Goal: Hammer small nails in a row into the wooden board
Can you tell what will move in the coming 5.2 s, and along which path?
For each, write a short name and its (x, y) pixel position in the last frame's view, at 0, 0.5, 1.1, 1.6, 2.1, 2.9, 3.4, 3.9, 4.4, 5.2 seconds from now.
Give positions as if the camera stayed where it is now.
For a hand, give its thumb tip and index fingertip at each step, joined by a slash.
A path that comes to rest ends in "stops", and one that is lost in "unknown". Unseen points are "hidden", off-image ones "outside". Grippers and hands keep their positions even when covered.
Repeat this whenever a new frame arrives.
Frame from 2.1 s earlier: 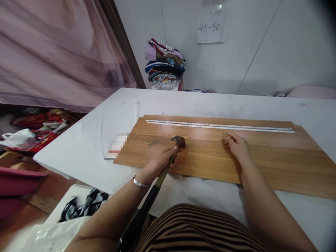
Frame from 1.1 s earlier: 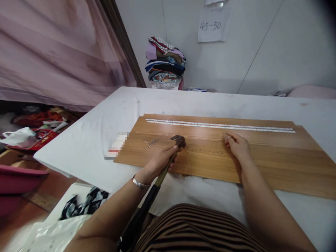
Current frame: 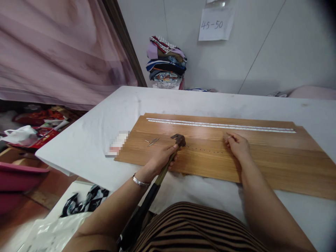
claw hammer with black grip: (157, 183) (157, 183) (157, 184) (160, 176) (211, 161) (220, 183) stops
small metal nail: hidden (227, 134) (227, 133) (211, 135) hidden hidden hidden hidden hidden hidden
left hand: (180, 143)/(181, 150) (180, 143)/(181, 150) (179, 143)/(181, 150) (178, 133)/(181, 139) (193, 118)/(197, 126) (176, 140)/(179, 142) stops

